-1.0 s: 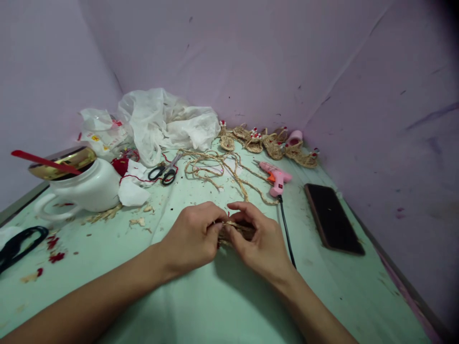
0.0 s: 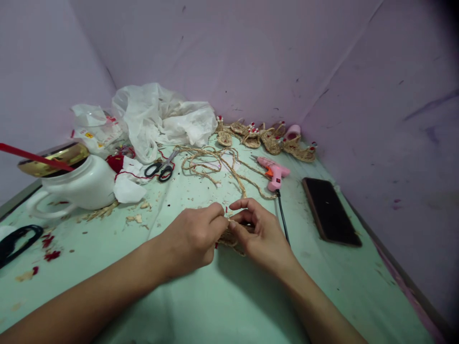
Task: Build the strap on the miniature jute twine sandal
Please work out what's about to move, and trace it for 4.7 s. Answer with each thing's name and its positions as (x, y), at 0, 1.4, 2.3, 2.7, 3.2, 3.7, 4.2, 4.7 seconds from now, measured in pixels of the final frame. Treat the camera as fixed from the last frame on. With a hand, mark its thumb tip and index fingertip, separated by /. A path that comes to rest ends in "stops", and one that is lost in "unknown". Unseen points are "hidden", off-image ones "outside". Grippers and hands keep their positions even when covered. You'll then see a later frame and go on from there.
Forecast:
miniature jute twine sandal: (231, 236) (227, 232) (230, 232) (228, 234) (233, 245) (234, 248) (234, 253) (231, 250)
left hand: (213, 228)/(221, 234) (218, 213)/(224, 215) (217, 200)/(211, 211) (227, 221)/(225, 223) (227, 221)/(225, 222) (226, 220)/(224, 223) (227, 224)/(225, 227) (226, 227)/(226, 227)
right hand: (230, 223)/(230, 211) (235, 221)/(225, 215) (233, 216)/(229, 212) (230, 218)/(229, 218) (233, 223)/(228, 214) (240, 228)/(232, 224) (235, 231)/(238, 231) (230, 228)/(234, 224)

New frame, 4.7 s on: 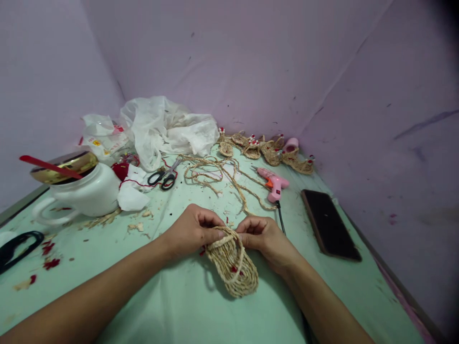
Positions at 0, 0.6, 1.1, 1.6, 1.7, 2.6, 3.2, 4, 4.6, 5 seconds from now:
miniature jute twine sandal: (232, 262) (223, 254) (223, 253) (224, 252) (224, 252) (223, 242) (225, 237) (228, 238) (226, 253) (237, 266)
left hand: (228, 239)/(228, 238) (211, 214)/(215, 209) (214, 228)/(218, 230) (208, 230)/(211, 236) (208, 230)/(211, 237) (223, 225)/(228, 220) (226, 234)/(227, 235) (226, 229)/(224, 234) (234, 229)/(227, 223) (236, 242)/(233, 239)
right hand: (232, 239)/(236, 235) (244, 235)/(245, 236) (233, 234)/(235, 235) (236, 233)/(237, 233) (238, 235)/(238, 234) (236, 231)/(241, 221) (230, 241)/(229, 232) (237, 226)/(232, 228) (240, 218)/(235, 231) (240, 213)/(233, 232)

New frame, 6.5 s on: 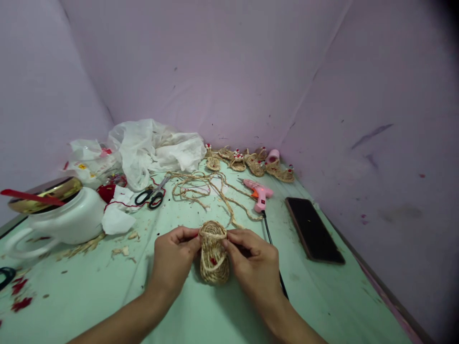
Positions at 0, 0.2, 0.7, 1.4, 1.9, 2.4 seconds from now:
miniature jute twine sandal: (214, 253) (216, 251) (217, 248) (217, 250) (215, 250) (215, 243)
right hand: (227, 240)/(222, 238) (227, 237)/(224, 234) (222, 232)/(226, 232) (225, 228)/(226, 236) (224, 234)/(223, 231) (249, 215)/(247, 217)

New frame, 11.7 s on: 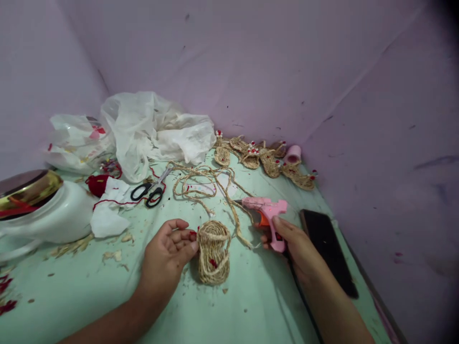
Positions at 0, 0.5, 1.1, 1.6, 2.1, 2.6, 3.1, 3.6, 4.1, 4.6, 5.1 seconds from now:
miniature jute twine sandal: (214, 252) (217, 265) (216, 270) (213, 271) (213, 271) (214, 264) (213, 265) (213, 265) (202, 271) (211, 281) (217, 280)
left hand: (199, 241)/(183, 226) (205, 249)/(191, 235) (208, 254)/(204, 250) (206, 254)/(204, 249) (206, 251)/(203, 249) (205, 247)/(201, 245) (206, 250)/(202, 245) (205, 250)/(201, 243) (202, 249)/(203, 235) (207, 268)/(210, 269) (215, 272)/(217, 281)
right hand: (272, 215)/(263, 225) (241, 240)/(236, 242) (235, 250)/(229, 249) (232, 248)/(227, 244) (231, 248)/(231, 251) (232, 249)/(227, 247) (230, 244)/(221, 253) (223, 248)/(224, 247) (215, 279)/(218, 252) (224, 272)/(221, 263) (221, 272)/(222, 273)

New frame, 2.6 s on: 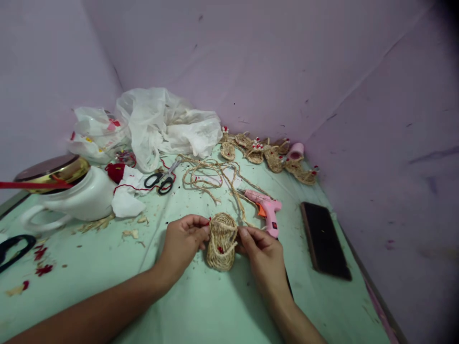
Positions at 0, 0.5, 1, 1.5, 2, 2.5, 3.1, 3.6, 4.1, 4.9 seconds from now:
miniature jute twine sandal: (222, 242) (221, 243) (220, 244) (212, 247) (220, 254) (225, 253) (231, 250) (232, 250) (233, 252) (226, 234)
left hand: (214, 227)/(210, 226) (214, 230)/(211, 226) (214, 230)/(210, 225) (213, 227)/(212, 216) (217, 243)/(220, 244) (223, 246)/(225, 254) (230, 242)/(231, 244) (229, 244)/(234, 247) (230, 246)/(233, 253) (216, 227)/(215, 217)
right hand: (238, 230)/(233, 230) (237, 224)/(228, 234) (230, 228)/(230, 230) (223, 251)/(225, 232) (231, 247)/(229, 240) (229, 246)/(229, 248) (232, 240)/(233, 244) (237, 244)/(236, 243) (237, 243)/(235, 243) (233, 244)/(238, 237)

